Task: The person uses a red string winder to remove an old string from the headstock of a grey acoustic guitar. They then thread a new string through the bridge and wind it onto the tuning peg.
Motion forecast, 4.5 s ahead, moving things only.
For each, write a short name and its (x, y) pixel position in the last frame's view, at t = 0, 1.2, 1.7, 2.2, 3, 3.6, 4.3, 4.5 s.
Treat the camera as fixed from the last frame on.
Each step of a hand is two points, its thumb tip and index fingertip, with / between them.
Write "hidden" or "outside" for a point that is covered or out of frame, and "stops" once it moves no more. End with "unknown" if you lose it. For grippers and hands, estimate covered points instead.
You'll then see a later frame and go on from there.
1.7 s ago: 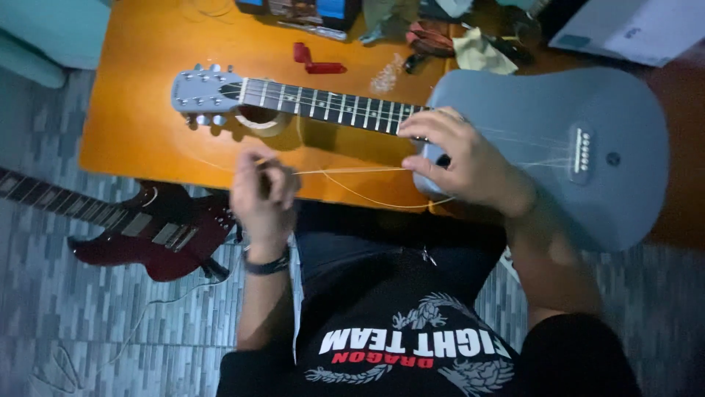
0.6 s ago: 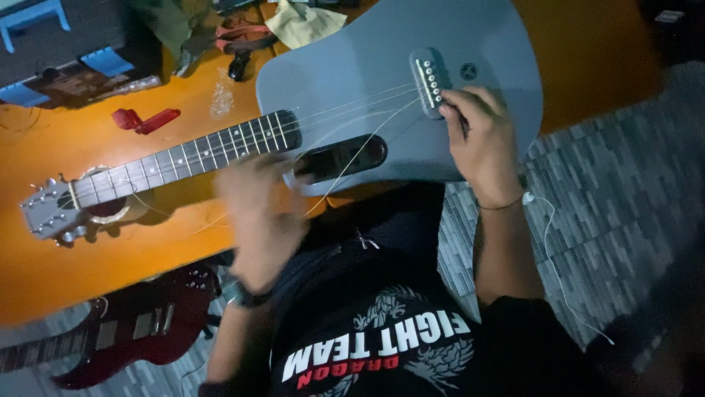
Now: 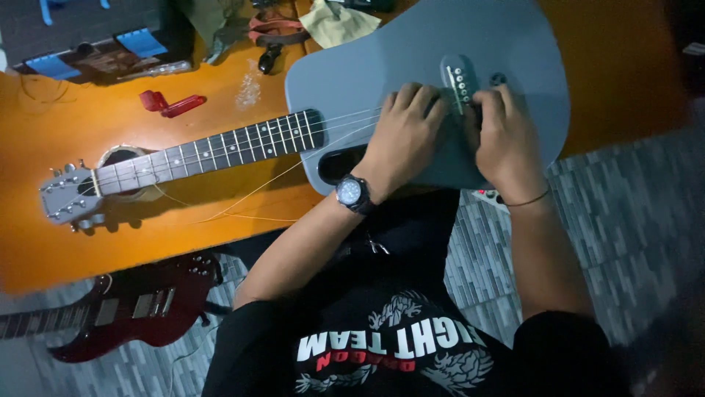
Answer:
small metal pin-pulling tool: hidden (329, 1) hidden hidden (540, 102) (482, 126) stops
left hand: (430, 131)/(446, 105) (428, 117)/(437, 101) (423, 115)/(434, 96) (429, 114)/(438, 92) (455, 130)/(471, 74) (458, 115)/(470, 91) (471, 90)/(471, 96) (470, 112)/(472, 100)
right hand: (467, 110)/(476, 101) (356, 3)/(361, 2) unknown

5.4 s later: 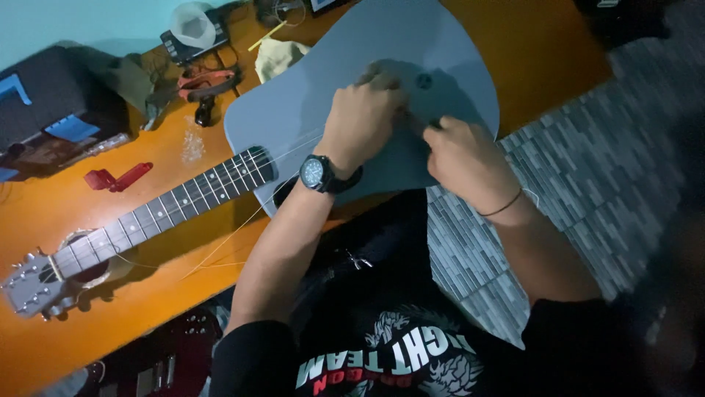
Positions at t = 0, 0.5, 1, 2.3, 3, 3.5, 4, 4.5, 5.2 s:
loose guitar string: (237, 232) (237, 232) (237, 232) (237, 232) (237, 232) (343, 252) (339, 253) (340, 248) hidden
small metal pin-pulling tool: (418, 124) (416, 125) (433, 109) (195, 16) (345, 52) (412, 103) (409, 95) (489, 39) hidden
left hand: (396, 92)/(394, 110) (397, 92)/(398, 103) (388, 106)/(399, 103) (250, 193)/(243, 191) (332, 182)/(323, 172) (377, 126)/(384, 107) (377, 102)/(384, 101) (383, 109)/(389, 90) (374, 107)/(378, 81)
right hand: (436, 142)/(428, 147) (441, 139)/(434, 146) (443, 132)/(441, 121) (193, 17)/(218, 16) (331, 63)/(343, 63) (441, 121)/(414, 98) (432, 116)/(420, 113) (486, 41)/(481, 32) (488, 40)/(486, 52)

